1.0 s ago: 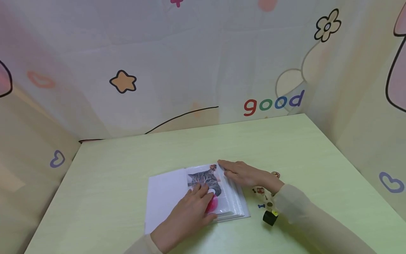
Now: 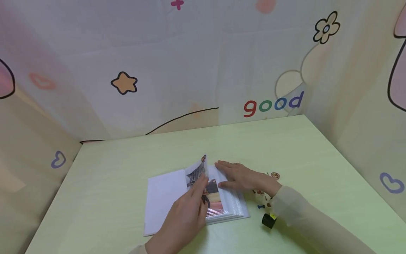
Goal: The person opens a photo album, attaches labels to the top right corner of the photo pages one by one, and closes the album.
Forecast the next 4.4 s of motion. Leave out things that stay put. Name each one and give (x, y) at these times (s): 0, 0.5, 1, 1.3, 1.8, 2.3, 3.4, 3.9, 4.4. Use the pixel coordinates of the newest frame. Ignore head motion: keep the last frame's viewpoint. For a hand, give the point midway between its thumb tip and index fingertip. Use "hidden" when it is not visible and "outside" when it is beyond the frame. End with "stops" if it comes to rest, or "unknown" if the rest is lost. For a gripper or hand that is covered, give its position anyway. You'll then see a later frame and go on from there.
left hand: (207, 184) (190, 179) (178, 182) (175, 183) (172, 186) (168, 190) (169, 200) (171, 204) (171, 207)

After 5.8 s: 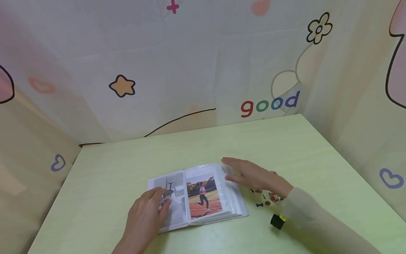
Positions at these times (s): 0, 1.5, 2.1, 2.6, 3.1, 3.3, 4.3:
left hand: (173, 192) (227, 179) (247, 179) (248, 184) stops
right hand: (224, 166) (255, 177) (255, 184) stops

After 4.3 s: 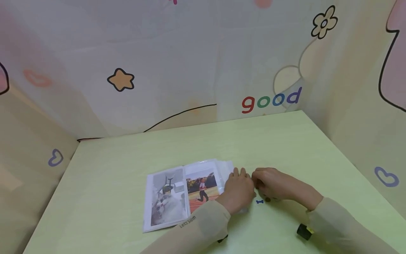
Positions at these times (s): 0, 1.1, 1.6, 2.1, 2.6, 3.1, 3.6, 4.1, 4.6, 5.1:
small red cartoon sticker: hidden (261, 186) (264, 185) (265, 187) (264, 186) (259, 180) (252, 175) (238, 171) (222, 168) (204, 168)
left hand: (250, 182) (249, 184) (249, 183) (249, 186) (247, 178) (226, 170) (204, 173) (188, 179) (179, 181) (175, 184)
right hand: (255, 182) (261, 183) (263, 181) (264, 181) (263, 181) (257, 175) (250, 170) (237, 166) (221, 164) (205, 163)

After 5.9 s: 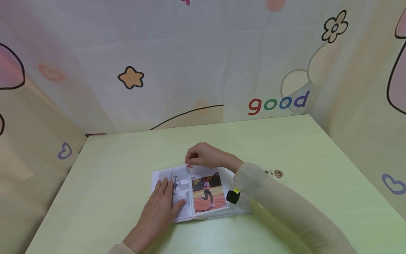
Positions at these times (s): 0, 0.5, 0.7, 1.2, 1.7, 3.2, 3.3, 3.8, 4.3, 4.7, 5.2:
small red cartoon sticker: (189, 167) (185, 167) (184, 169) (182, 171) stops
right hand: (191, 162) (186, 163) (185, 164) (183, 167) (182, 162) (188, 184) (188, 183) (188, 180) (188, 176) (190, 169) (183, 183)

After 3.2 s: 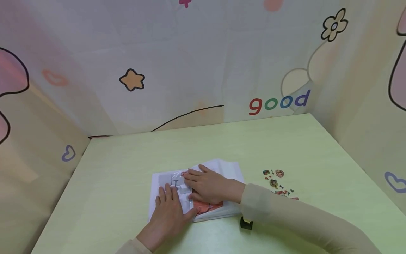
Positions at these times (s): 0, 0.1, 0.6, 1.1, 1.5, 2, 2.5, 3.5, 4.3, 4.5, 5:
right hand: (190, 184) (190, 184) (189, 181) (189, 177) (191, 170) (185, 184) (189, 180) (192, 168) (191, 180) (191, 179) (191, 173)

